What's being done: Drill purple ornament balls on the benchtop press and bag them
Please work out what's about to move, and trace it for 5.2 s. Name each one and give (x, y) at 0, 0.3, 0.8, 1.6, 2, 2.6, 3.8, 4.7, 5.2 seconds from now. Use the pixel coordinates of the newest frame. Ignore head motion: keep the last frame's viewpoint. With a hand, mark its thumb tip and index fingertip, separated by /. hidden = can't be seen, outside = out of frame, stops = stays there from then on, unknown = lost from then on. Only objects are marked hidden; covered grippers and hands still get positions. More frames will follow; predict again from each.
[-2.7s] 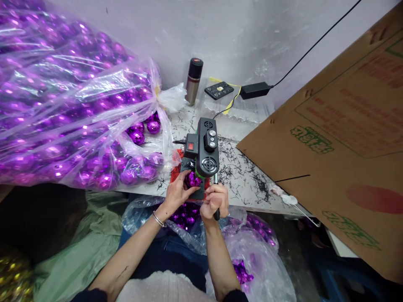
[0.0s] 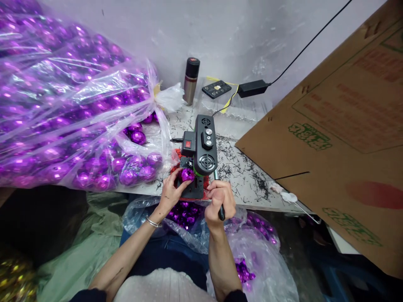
shiny purple ornament ball: (139, 138) (139, 138) (139, 138) (139, 138) (139, 138) (139, 138) (181, 176) (192, 179) (193, 181)
black-handled drill press lever: (222, 212) (221, 213) (221, 212) (215, 211) (212, 210) (218, 211) (221, 209) (221, 211) (216, 212)
left hand: (189, 179)/(183, 169) (194, 183)/(188, 169) (195, 185)/(190, 171) (195, 186)/(190, 172) (197, 186)/(191, 171) (160, 171)/(164, 159) (184, 177)/(180, 166) (194, 186)/(190, 171) (196, 187)/(193, 172)

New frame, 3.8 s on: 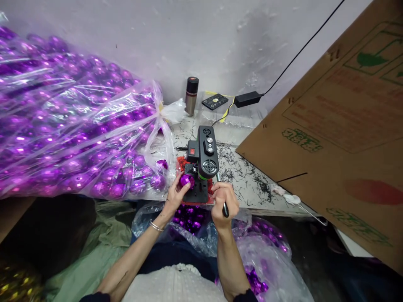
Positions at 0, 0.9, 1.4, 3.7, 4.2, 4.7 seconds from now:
shiny purple ornament ball: (186, 181) (196, 185) (198, 186) hidden hidden hidden
black-handled drill press lever: (225, 209) (225, 211) (221, 213) (228, 194) stops
clear plastic bag partly filled with purple balls: (187, 228) (187, 228) (187, 228) (183, 224) (185, 244) (186, 241)
left hand: (189, 182)/(185, 172) (199, 191)/(194, 177) (201, 192)/(197, 178) (163, 238)/(167, 240) outside (165, 192)/(172, 188)

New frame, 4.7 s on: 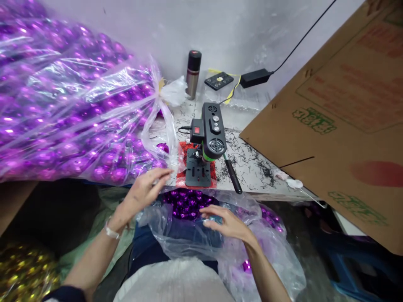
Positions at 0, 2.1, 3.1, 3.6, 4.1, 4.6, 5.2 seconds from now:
shiny purple ornament ball: (162, 149) (199, 169) (201, 169) (201, 169) (201, 169) (190, 211) hidden
shiny purple ornament ball: hidden hidden hidden hidden (150, 135) (150, 135) (159, 130)
black-handled drill press lever: (234, 178) (234, 182) (224, 186) (223, 189) (227, 194) (232, 192) (233, 192)
left hand: (168, 176)/(174, 172) (202, 175)/(198, 161) (205, 176)/(200, 164) (206, 177)/(200, 162) (206, 176)/(200, 160) (187, 187)/(190, 174) (170, 136)/(161, 124)
right hand: (201, 224)/(197, 215) (224, 188)/(219, 184) (222, 186)/(213, 189) (221, 187)/(212, 189) (227, 178)/(216, 186) stops

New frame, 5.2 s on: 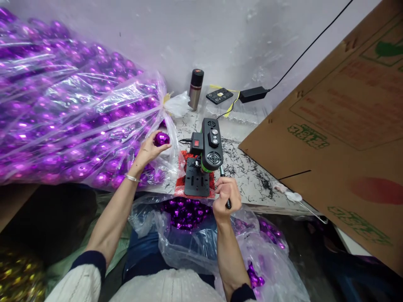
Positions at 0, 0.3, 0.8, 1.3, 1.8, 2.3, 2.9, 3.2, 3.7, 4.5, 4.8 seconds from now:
shiny purple ornament ball: (161, 139) (164, 163) (181, 189) (190, 175) (200, 174) (200, 175) (200, 173) (199, 174) (199, 175) (187, 208) hidden
left hand: (171, 144)/(163, 132) (177, 172)/(169, 153) (191, 195)/(185, 177) (189, 173)/(189, 172) (200, 182)/(194, 169) (201, 183)/(196, 169) (202, 184)/(198, 171) (202, 184)/(198, 170) (201, 183)/(197, 170) (195, 212)/(196, 191) (158, 140)/(161, 135)
right hand: (224, 185)/(214, 195) (225, 185)/(214, 194) (229, 179)/(217, 191) (227, 180)/(216, 191) (225, 182)/(215, 192) (223, 184)/(214, 194) (220, 192)/(210, 197) (220, 193)/(210, 197) (221, 193)/(209, 197) (226, 184)/(214, 195) (225, 186)/(213, 196)

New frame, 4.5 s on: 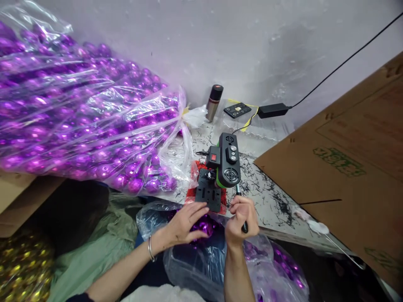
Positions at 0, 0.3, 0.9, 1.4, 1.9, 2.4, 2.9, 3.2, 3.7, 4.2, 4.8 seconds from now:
shiny purple ornament ball: hidden hidden (172, 136) (190, 192) (208, 188) (208, 190) (210, 189) stops
black-handled drill press lever: (244, 226) (243, 225) (241, 224) (250, 222) (247, 224) (247, 224) (247, 225) (239, 226) (237, 226) stops
left hand: (204, 227)/(207, 204) (173, 147)/(176, 143) (176, 142)/(172, 133) (193, 190)/(193, 181) (210, 196)/(206, 181) (210, 199)/(207, 182) (214, 198)/(210, 180) stops
right hand: (241, 203)/(228, 213) (240, 205)/(226, 213) (239, 205)/(225, 213) (245, 199)/(231, 210) (242, 202)/(228, 212) (243, 203)/(229, 213) (243, 203)/(229, 212) (237, 208)/(223, 212) (238, 211)/(223, 214) stops

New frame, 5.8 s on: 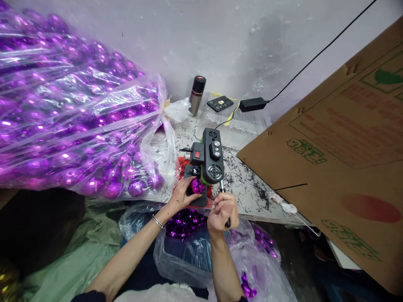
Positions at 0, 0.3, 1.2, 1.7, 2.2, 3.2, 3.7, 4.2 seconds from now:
black-handled drill press lever: (227, 221) (224, 220) (219, 219) (219, 219) stops
right hand: (226, 203)/(213, 211) (224, 204)/(211, 211) (220, 208)/(208, 210) stops

